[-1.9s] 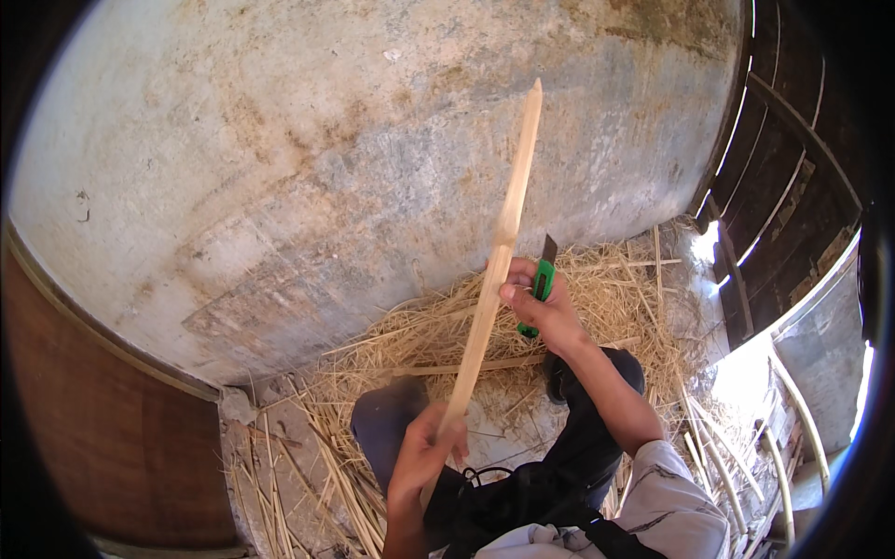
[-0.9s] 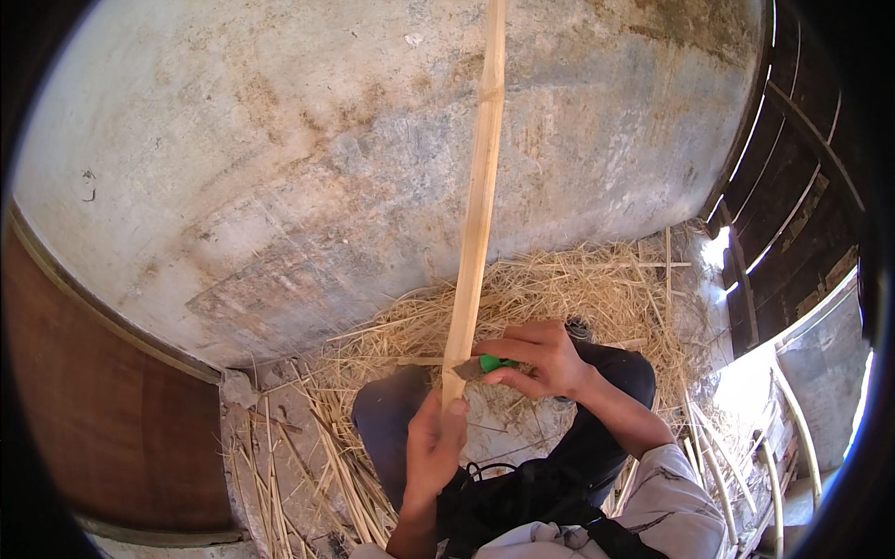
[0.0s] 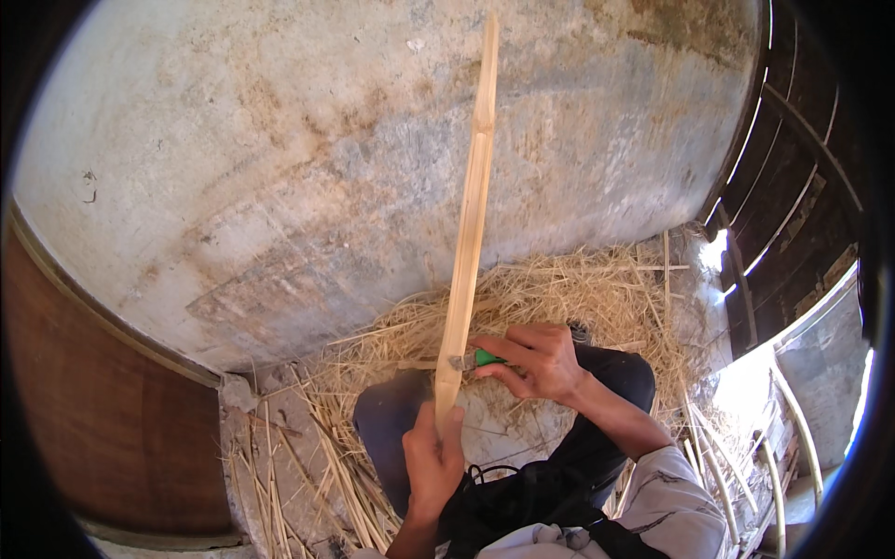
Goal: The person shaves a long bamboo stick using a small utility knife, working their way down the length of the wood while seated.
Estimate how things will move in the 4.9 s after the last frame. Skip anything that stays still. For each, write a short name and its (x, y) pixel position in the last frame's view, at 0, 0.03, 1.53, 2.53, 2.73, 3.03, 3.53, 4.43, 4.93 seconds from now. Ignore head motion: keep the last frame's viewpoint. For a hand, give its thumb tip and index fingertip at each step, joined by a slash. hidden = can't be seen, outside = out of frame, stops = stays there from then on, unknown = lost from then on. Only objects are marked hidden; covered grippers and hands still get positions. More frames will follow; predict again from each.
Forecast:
long bamboo stick: (471, 231) (471, 230) (515, 283) (478, 250) (476, 250) (476, 250) (474, 265) (472, 292) (483, 294)
green utility knife: (485, 358) (486, 358) (550, 272) (495, 350) (494, 350) (494, 349) (495, 341) (511, 308) (513, 304)
left hand: (456, 409)/(454, 417) (455, 410)/(453, 416) (460, 451)/(454, 457) (459, 383)/(471, 390) (458, 384)/(470, 391) (459, 383)/(470, 396) (457, 395)/(467, 404) (448, 422)/(455, 439) (453, 420)/(462, 448)
right hand: (482, 372)/(479, 337) (482, 370)/(479, 336) (513, 277)/(506, 277) (487, 368)/(484, 334) (485, 371)/(482, 332) (485, 367)/(481, 331) (486, 356)/(486, 325) (493, 319)/(490, 302) (502, 311)/(504, 286)

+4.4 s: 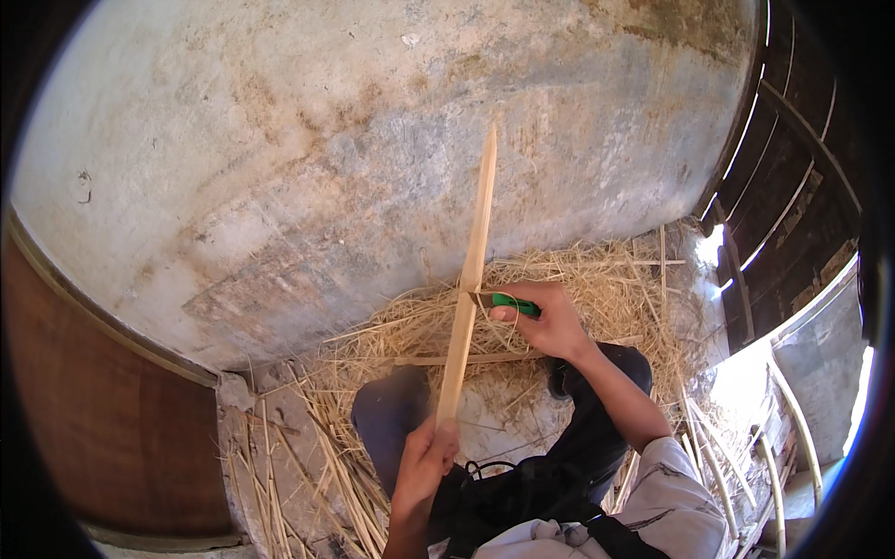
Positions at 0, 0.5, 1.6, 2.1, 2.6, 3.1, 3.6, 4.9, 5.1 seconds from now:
long bamboo stick: (470, 286) (481, 288) (483, 299) (478, 297) (486, 292) (542, 284) (493, 238) (480, 262) (465, 245)
green utility knife: (509, 302) (511, 298) (531, 299) (571, 256) (533, 293) (595, 242) (496, 346) (508, 311) (481, 357)
left hand: (446, 418)/(454, 435) (452, 416)/(461, 443) (450, 424)/(454, 446) (446, 431)/(452, 450) (457, 423)/(456, 449) (459, 440)/(456, 438) (445, 410)/(458, 417) (449, 419)/(453, 438) (443, 412)/(448, 432)
right hand: (491, 314)/(487, 297) (500, 306)/(501, 280) (494, 308)/(495, 298) (531, 267)/(538, 253) (498, 299)/(484, 291) (580, 217)/(555, 214) (486, 365)/(483, 337) (494, 325)/(493, 302) (473, 374)/(471, 345)

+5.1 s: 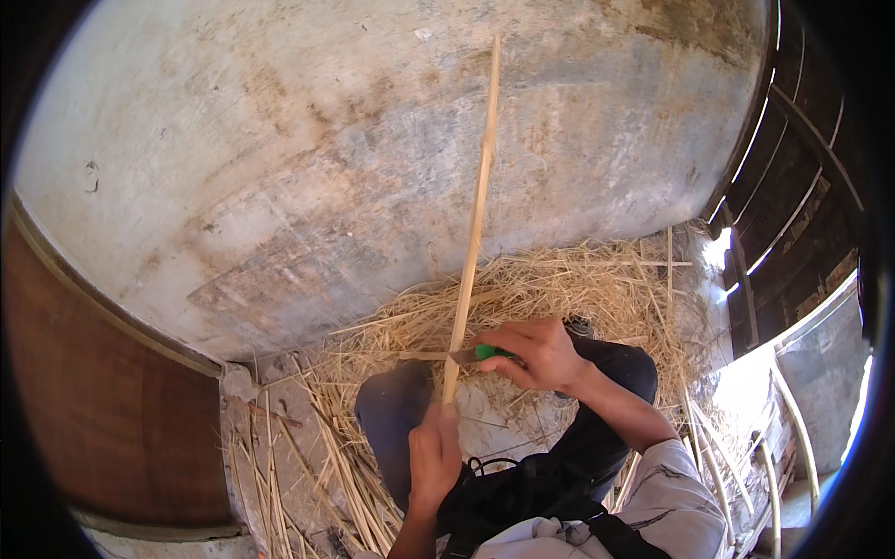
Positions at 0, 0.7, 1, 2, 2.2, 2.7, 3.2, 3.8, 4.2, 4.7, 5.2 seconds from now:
long bamboo stick: (474, 240) (570, 307) (487, 249) (512, 248) (482, 226) (476, 222) (477, 238) (534, 293) (486, 256) (442, 284) (502, 263)
green utility knife: (487, 352) (539, 252) (536, 262) (522, 307) (507, 329) (482, 363) (492, 338) (586, 210) (543, 293) (548, 265) (534, 287)
left hand: (447, 407)/(452, 427) (474, 450)/(473, 458) (451, 424)/(453, 437) (478, 388)/(471, 384) (469, 381)/(472, 377) (466, 382)/(470, 371) (471, 398)/(466, 397) (473, 454)/(473, 446) (460, 430)/(464, 427) (435, 408)/(424, 416) (461, 416)/(467, 416)
right hand: (479, 370)/(478, 340) (527, 260)/(531, 246) (555, 247)/(537, 254) (495, 312)/(495, 310) (498, 344)/(498, 323) (478, 378)/(482, 352) (483, 356)/(491, 328) (580, 210)/(574, 215) (534, 310)/(540, 288) (535, 274)/(539, 261) (495, 297)/(491, 289)

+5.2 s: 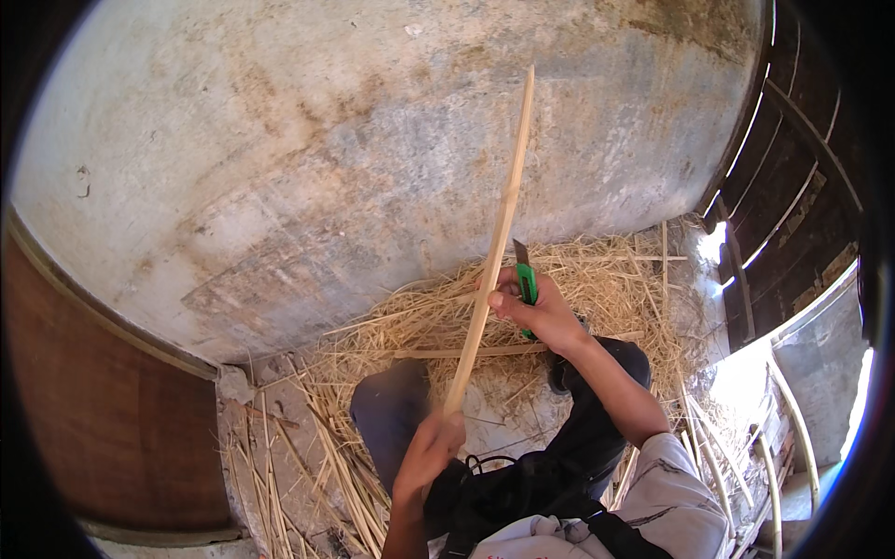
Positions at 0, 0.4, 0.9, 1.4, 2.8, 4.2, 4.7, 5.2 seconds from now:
long bamboo stick: (495, 261) (468, 243) (456, 230) (445, 230) (505, 254) (462, 223) stops
green utility knife: (527, 285) (504, 293) (467, 363) (461, 366) (526, 284) (475, 352) (474, 347) (472, 342)
left hand: (456, 416)/(463, 416) (443, 393)/(465, 397) (448, 388)/(455, 386) (444, 388)/(442, 389) (476, 412)/(468, 407) (456, 396)/(453, 399) (448, 394)/(449, 405) (447, 390)/(447, 401)
right hand: (488, 296)/(484, 287) (496, 303)/(494, 287) (464, 381)/(463, 353) (459, 385)/(460, 356) (504, 286)/(484, 284) (465, 369)/(470, 336) (463, 363)/(470, 330) (461, 358)/(471, 330)

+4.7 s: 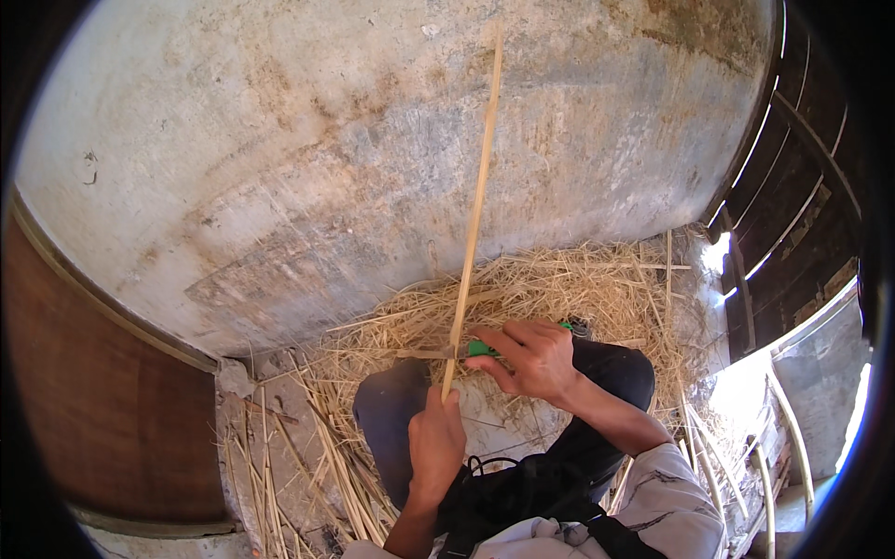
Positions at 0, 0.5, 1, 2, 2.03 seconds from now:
long bamboo stick: (474, 228) (473, 228) (495, 250) (483, 231) (478, 231)
green utility knife: (481, 348) (480, 343) (570, 244) (496, 327) (494, 333)
left hand: (453, 394)/(453, 405) (452, 390)/(451, 401) (455, 413)/(451, 423) (470, 394)/(466, 404) (471, 394)/(467, 404)
right hand: (469, 363)/(478, 331) (468, 358)/(479, 331) (555, 245)/(558, 238) (483, 347)/(483, 321) (483, 352)/(482, 325)

